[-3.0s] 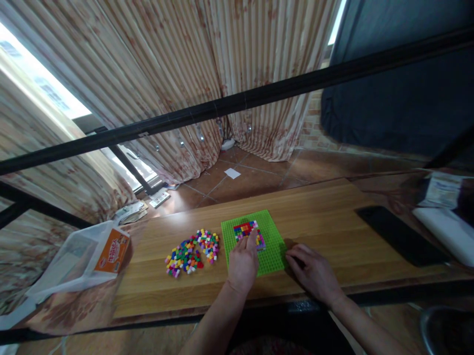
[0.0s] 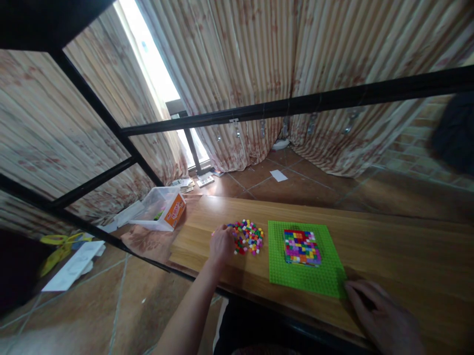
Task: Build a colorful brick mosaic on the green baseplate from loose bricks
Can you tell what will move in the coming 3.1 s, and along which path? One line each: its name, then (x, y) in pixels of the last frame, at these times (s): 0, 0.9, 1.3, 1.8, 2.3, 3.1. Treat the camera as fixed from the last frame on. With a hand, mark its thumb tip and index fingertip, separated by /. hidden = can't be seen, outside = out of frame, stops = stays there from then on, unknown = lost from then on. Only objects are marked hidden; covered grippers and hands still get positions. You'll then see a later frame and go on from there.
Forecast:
small pink brick: hidden hidden hidden (290, 253) (305, 254) hidden
left hand: (232, 235)/(235, 237) (234, 236)/(236, 236) (237, 234)/(238, 235) (291, 255)/(294, 256) (307, 258)/(306, 253) (307, 254)/(306, 257)
right hand: (349, 294)/(346, 288) (347, 290)/(343, 287) (348, 287)/(343, 286) stops

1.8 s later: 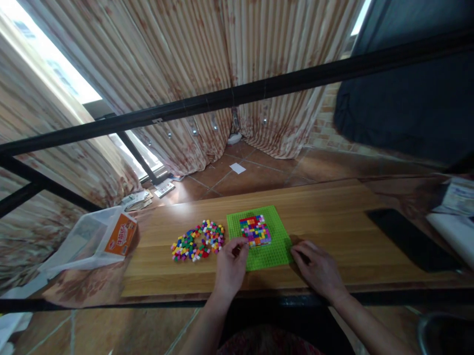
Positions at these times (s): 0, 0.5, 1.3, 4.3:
small pink brick: (245, 243) (258, 239) hidden hidden
left hand: (246, 245)/(250, 244) (260, 242)/(259, 238) (260, 238)/(260, 241) (191, 243)/(190, 240)

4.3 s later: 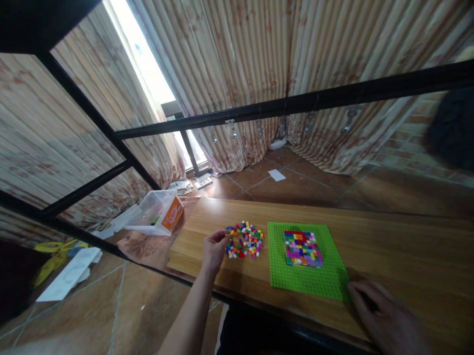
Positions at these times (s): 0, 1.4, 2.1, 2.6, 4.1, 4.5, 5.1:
small yellow brick: (227, 235) (286, 244) hidden hidden hidden hidden hidden
left hand: (232, 238)/(230, 234) (286, 247)/(289, 253) (303, 251)/(305, 258) (303, 253)/(314, 250) (249, 246)/(250, 243) (245, 259)/(249, 258) (256, 253)/(260, 255)

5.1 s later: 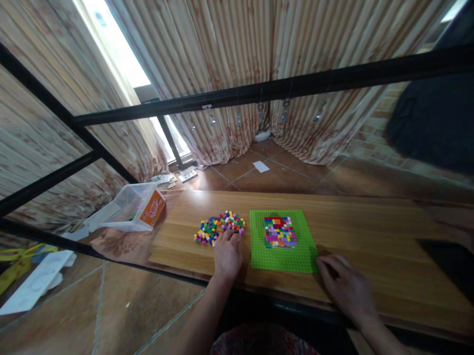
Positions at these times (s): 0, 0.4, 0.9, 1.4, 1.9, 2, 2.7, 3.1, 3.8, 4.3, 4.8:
left hand: (239, 240)/(242, 241) (237, 242)/(240, 244) (236, 243)/(242, 243) (263, 237)/(273, 236) (277, 237)/(284, 235) (276, 237)/(283, 235) (276, 239)/(280, 240) (276, 239)/(279, 241) (280, 243)/(282, 242) (273, 250)/(276, 238) (227, 227)/(228, 229)

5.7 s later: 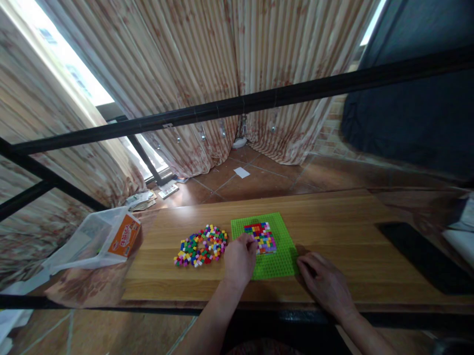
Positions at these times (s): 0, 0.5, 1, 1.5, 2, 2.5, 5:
left hand: (254, 243)/(256, 246) (254, 249)/(259, 244) (255, 246)/(259, 246) (254, 249)/(258, 240) (254, 244)/(259, 244) (254, 242)/(258, 245) (196, 258)/(202, 257)

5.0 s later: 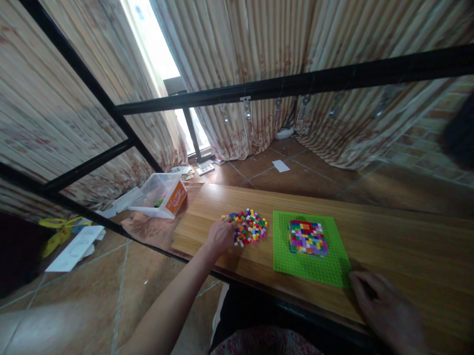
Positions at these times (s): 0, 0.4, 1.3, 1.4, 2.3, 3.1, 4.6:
small dark brick: hidden (248, 225) (298, 239) (299, 240) hidden hidden hidden
left hand: (234, 232)/(239, 234) (250, 229)/(253, 228) (301, 244)/(302, 234) (301, 247)/(301, 233) (297, 258)/(303, 239) (236, 243)/(236, 234) (299, 304)/(296, 301)
right hand: (354, 283)/(352, 279) (352, 277)/(349, 276) (354, 275)/(350, 276) (354, 276)/(349, 276) (354, 278)/(351, 277) (354, 281)/(352, 279) (298, 298)/(294, 292)

